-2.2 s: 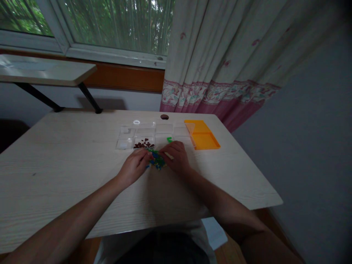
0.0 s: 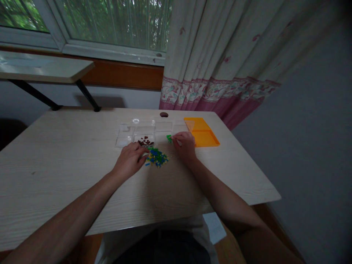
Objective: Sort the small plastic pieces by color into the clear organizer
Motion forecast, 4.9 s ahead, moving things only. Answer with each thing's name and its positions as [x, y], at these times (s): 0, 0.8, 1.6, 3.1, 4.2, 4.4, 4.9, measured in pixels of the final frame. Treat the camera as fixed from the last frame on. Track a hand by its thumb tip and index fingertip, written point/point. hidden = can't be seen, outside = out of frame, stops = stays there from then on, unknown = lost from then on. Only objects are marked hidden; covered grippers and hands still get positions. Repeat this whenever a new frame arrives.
small green plastic piece: hidden hidden hidden [152, 156] [172, 136] [172, 137] hidden
left hand: [147, 156]/[149, 152] [145, 156]/[145, 155] [148, 154]/[145, 156] [152, 156]/[149, 161] [148, 151]/[150, 152] [148, 151]/[150, 151] [153, 163]/[153, 155]
right hand: [172, 137]/[171, 139] [172, 138]/[171, 139] [158, 154]/[156, 152] [155, 159]/[154, 158] [174, 136]/[172, 137] stops

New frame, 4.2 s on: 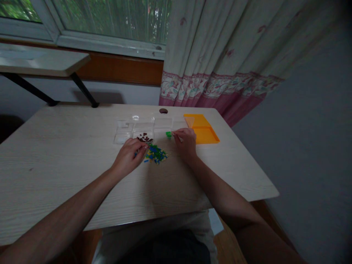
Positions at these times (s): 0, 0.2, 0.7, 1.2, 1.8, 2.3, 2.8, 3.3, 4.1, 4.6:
left hand: [147, 148]/[148, 148] [147, 148]/[149, 148] [152, 159]/[152, 152] [150, 156]/[150, 151] [155, 160]/[158, 154] [155, 160]/[159, 154] [155, 159]/[155, 157] [153, 159]/[155, 157] [154, 160]/[154, 158] [150, 151]/[150, 150]
right hand: [173, 133]/[172, 133] [173, 133]/[172, 133] [172, 134]/[171, 134] [172, 134]/[171, 134] [170, 135]/[168, 136] [169, 136]/[167, 136] [169, 136]/[167, 137] [169, 136]/[167, 137] [168, 137]/[167, 137] [163, 143]/[160, 141]

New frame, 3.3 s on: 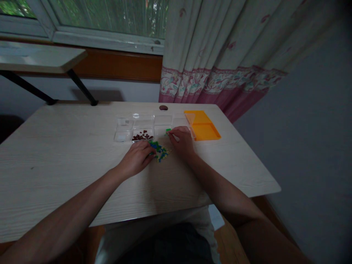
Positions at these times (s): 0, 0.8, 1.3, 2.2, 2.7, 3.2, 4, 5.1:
small green plastic piece: hidden hidden [151, 147] [154, 147] [170, 132] [171, 131] hidden hidden
left hand: [154, 156]/[155, 154] [155, 157]/[155, 155] [151, 148]/[151, 147] [151, 148]/[151, 148] [149, 147]/[152, 146] [148, 149]/[152, 147] [153, 157]/[152, 152] [153, 156]/[154, 154]
right hand: [169, 133]/[167, 134] [169, 134]/[167, 134] [163, 140]/[161, 138] [156, 150]/[155, 148] [170, 132]/[170, 132] [173, 129]/[173, 131] [172, 130]/[171, 133] [171, 131]/[170, 134]

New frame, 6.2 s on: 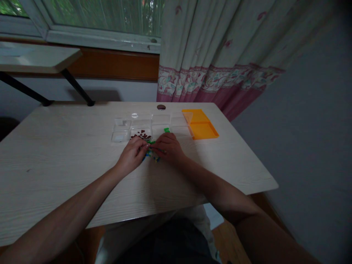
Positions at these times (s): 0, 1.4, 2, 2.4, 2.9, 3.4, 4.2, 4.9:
small green plastic piece: [149, 146] [168, 130] hidden hidden hidden hidden hidden hidden
small green plastic piece: hidden hidden hidden hidden hidden [147, 141] [149, 140] [168, 129]
left hand: [149, 145]/[148, 149] [146, 149]/[151, 147] [150, 153]/[153, 150] [148, 153]/[154, 151] [152, 153]/[152, 151] [145, 140]/[147, 145] stops
right hand: [151, 149]/[149, 148] [168, 130]/[167, 130] [167, 130]/[167, 132] [168, 130]/[166, 132] [166, 132]/[165, 133] [150, 146]/[147, 141] [151, 143]/[148, 142] [169, 129]/[168, 129]

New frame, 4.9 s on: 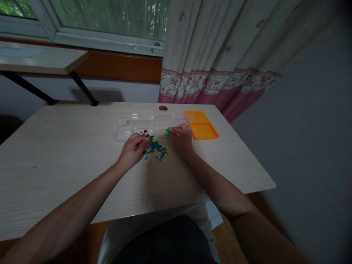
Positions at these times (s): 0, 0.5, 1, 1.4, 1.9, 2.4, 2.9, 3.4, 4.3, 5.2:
small green plastic piece: hidden hidden hidden hidden hidden [152, 141] [152, 140] [152, 140] [167, 131] hidden
left hand: [148, 140]/[151, 144] [149, 143]/[150, 145] [155, 154]/[153, 150] [154, 152]/[154, 149] [155, 153]/[153, 151] [151, 143]/[149, 143] [151, 139]/[150, 142] [149, 138]/[150, 143] [148, 138]/[152, 142] [156, 153]/[158, 148]
right hand: [171, 129]/[170, 129] [171, 129]/[170, 131] [171, 129]/[169, 130] [169, 129]/[168, 131] [168, 130]/[167, 131] [156, 145]/[152, 140] [154, 144]/[151, 141] [155, 141]/[153, 140] [169, 129]/[168, 131] [167, 130]/[165, 131]

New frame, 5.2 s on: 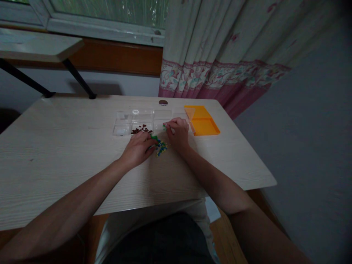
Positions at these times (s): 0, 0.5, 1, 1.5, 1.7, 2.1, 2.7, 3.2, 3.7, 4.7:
small green plastic piece: hidden hidden hidden hidden hidden hidden [151, 135] [151, 134] [150, 135] [167, 125]
left hand: [155, 148]/[158, 144] [156, 148]/[155, 145] [155, 146]/[153, 144] [153, 143]/[152, 143] [152, 150]/[152, 147] [154, 149]/[153, 147] [150, 135]/[150, 138] [150, 133]/[148, 139] [149, 134]/[150, 139] [144, 131]/[147, 134]
right hand: [166, 125]/[165, 125] [164, 126]/[163, 126] [166, 125]/[164, 126] [164, 127]/[162, 128] [166, 126]/[164, 127] [166, 127]/[164, 127] [160, 132]/[157, 130] [153, 139]/[150, 135] [153, 139]/[151, 137] [168, 125]/[168, 125]

